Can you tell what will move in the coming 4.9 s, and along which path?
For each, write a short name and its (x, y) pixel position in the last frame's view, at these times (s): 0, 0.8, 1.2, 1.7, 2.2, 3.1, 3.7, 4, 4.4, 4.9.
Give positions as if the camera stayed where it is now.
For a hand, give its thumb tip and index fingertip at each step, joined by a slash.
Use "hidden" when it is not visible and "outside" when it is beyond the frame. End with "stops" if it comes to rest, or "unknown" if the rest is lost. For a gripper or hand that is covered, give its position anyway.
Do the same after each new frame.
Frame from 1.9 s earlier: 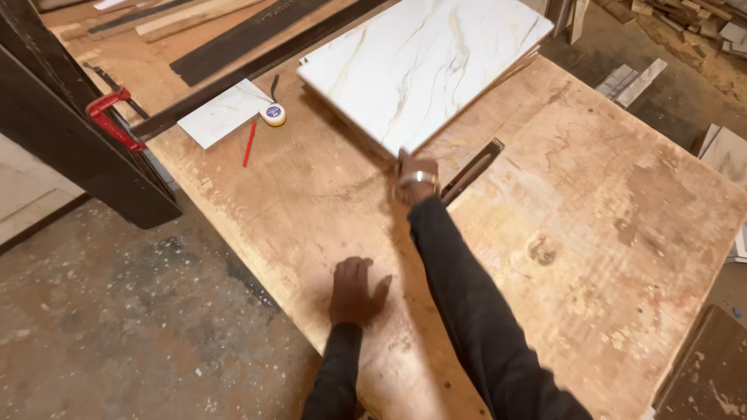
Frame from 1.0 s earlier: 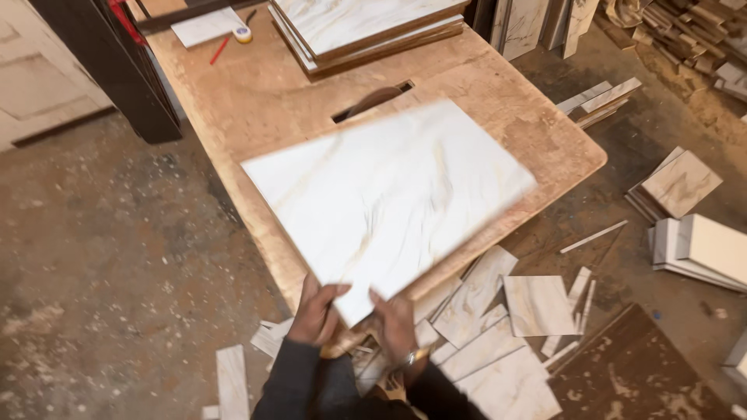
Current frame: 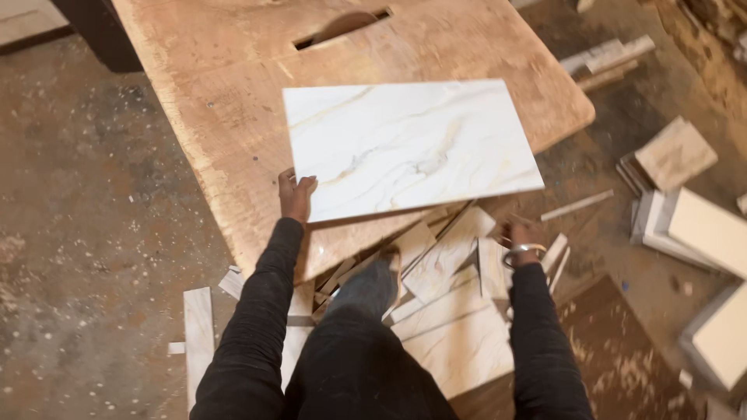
white marble-patterned panel with thin gold veins: (409, 146) (431, 117) (440, 94) (436, 87) (427, 103) (393, 142) (432, 80) (435, 57) (436, 59) (433, 92)
left hand: (308, 163)/(304, 155) (364, 189)/(332, 128) (372, 153)/(340, 104) (368, 143)/(331, 98) (338, 147)/(315, 97) (282, 133)/(282, 84) (370, 144)/(329, 109) (392, 135)/(348, 109) (387, 136)/(347, 109) (355, 145)/(323, 106)
right hand: (506, 199)/(498, 205) (529, 135)/(541, 152) (523, 129)/(547, 128) (522, 137)/(534, 118) (511, 177)/(518, 165) (453, 237)/(457, 249) (510, 121)/(541, 124) (511, 65)/(545, 62) (515, 80)/(544, 71) (519, 153)/(535, 134)

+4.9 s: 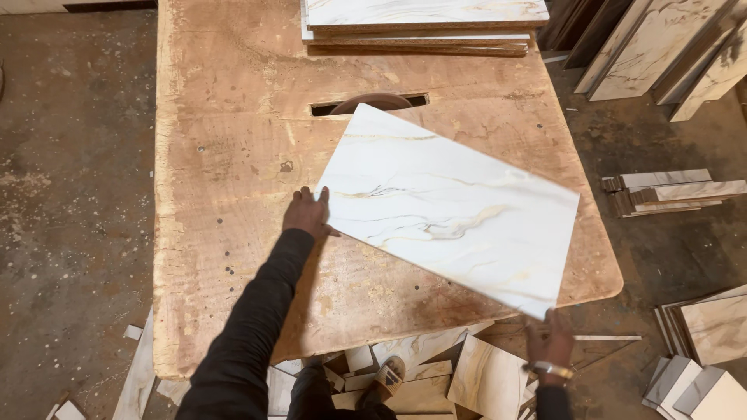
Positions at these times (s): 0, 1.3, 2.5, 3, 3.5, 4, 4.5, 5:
white marble-patterned panel with thin gold veins: (446, 210) (374, 253) (325, 246) (312, 240) (260, 194) (266, 208) (349, 244) (377, 239)
left hand: (340, 238)/(323, 184) (257, 185)/(277, 145) (331, 381)/(295, 368) (289, 380)/(264, 355) (160, 300)/(143, 258) (190, 322)/(157, 284) (384, 382)/(352, 363) (449, 364)/(417, 344)
right hand: (522, 312)/(548, 298) (393, 359)/(404, 360) (402, 196)/(414, 151) (396, 202)/(411, 156) (358, 219)/(382, 174) (371, 213)/(389, 173) (421, 163)/(415, 133) (428, 141)/(419, 112)

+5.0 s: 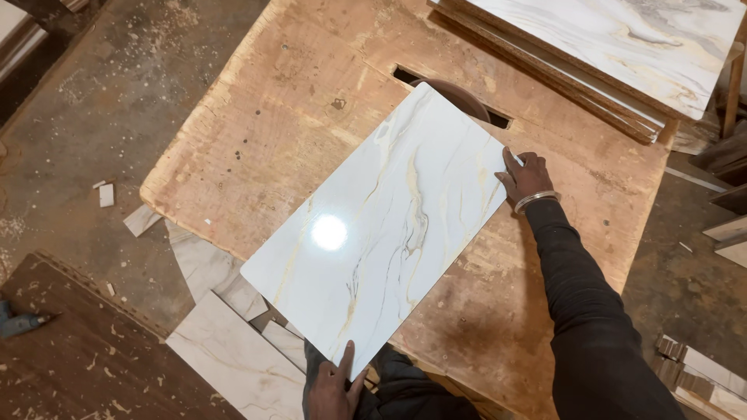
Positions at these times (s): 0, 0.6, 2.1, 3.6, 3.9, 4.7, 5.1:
white marble-patterned panel with thin gold veins: (379, 224) (361, 215) (304, 121) (388, 227) (329, 255) (148, 201) (55, 189)
left hand: (364, 373)/(351, 336) (303, 352)/(295, 317) (198, 142)/(186, 112) (371, 385)/(336, 349) (258, 365)/(221, 369) (21, 296)/(52, 311) outside
right hand: (487, 168)/(498, 136) (484, 189)/(493, 164) (400, 199)/(424, 183) (497, 161)/(501, 138) (454, 210)/(469, 197) (257, 147)/(294, 153) (145, 104)/(186, 113)

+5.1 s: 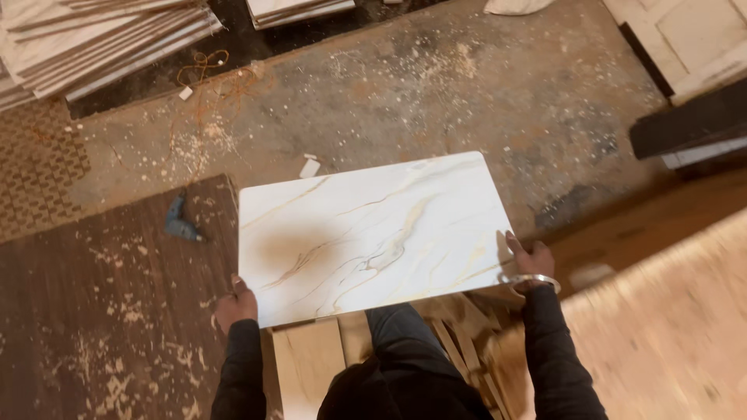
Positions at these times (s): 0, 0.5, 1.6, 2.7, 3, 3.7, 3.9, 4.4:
white marble-patterned panel with thin gold veins: (373, 239) (332, 87) outside hidden hidden hidden hidden hidden
left hand: (237, 267)/(246, 296) (212, 124)/(220, 153) outside (512, 61)/(507, 79) (555, 188)/(546, 199) outside outside outside
right hand: (504, 229)/(519, 249) (445, 61)/(458, 79) outside (520, 91)/(518, 96) (526, 247)/(523, 248) outside outside outside

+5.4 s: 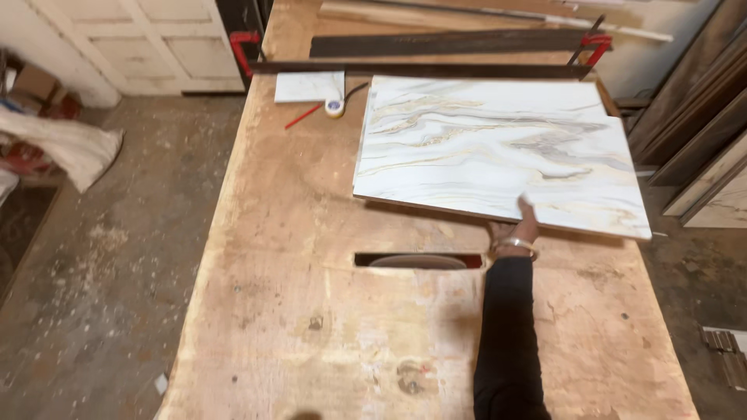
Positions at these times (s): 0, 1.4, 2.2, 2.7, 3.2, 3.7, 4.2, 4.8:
white marble-patterned panel with bold grey and gold swirls: (496, 149) outside outside outside outside outside outside outside
left hand: (260, 389)/(279, 392) outside outside outside outside outside outside outside
right hand: (522, 196)/(520, 192) outside outside (441, 405)/(459, 355) outside outside outside outside

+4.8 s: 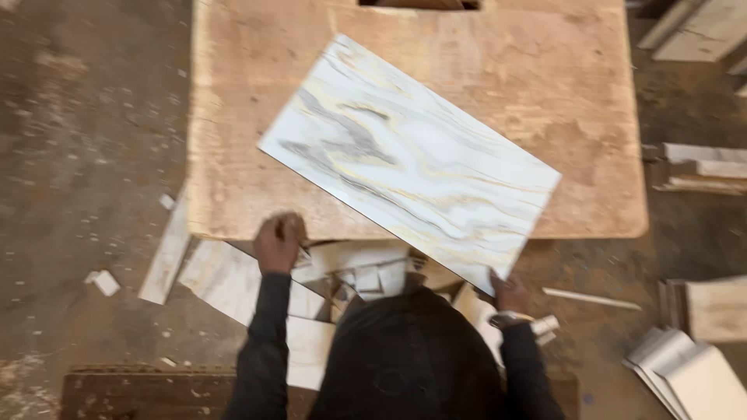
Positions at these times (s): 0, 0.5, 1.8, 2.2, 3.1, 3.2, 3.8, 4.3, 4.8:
white marble-patterned panel with bold grey and gold swirls: (409, 163) (416, 150) (416, 159) (425, 152) (430, 139) (429, 135) (364, 161) (362, 150) (359, 143)
left hand: (291, 215)/(290, 211) (288, 194)/(268, 179) (329, 225)/(285, 210) (344, 237)/(300, 229) (347, 212)/(314, 171) (347, 215)/(312, 178) (326, 276)/(282, 259) (357, 272)/(312, 262) (350, 266)/(309, 255)
right hand: (486, 260)/(488, 266) (504, 235)/(527, 243) (529, 175)/(548, 180) (540, 161)/(562, 160) (545, 162)/(557, 146) (542, 155)/(553, 139) (463, 146)/(484, 102) (452, 112)/(470, 63) (454, 105)/(473, 61)

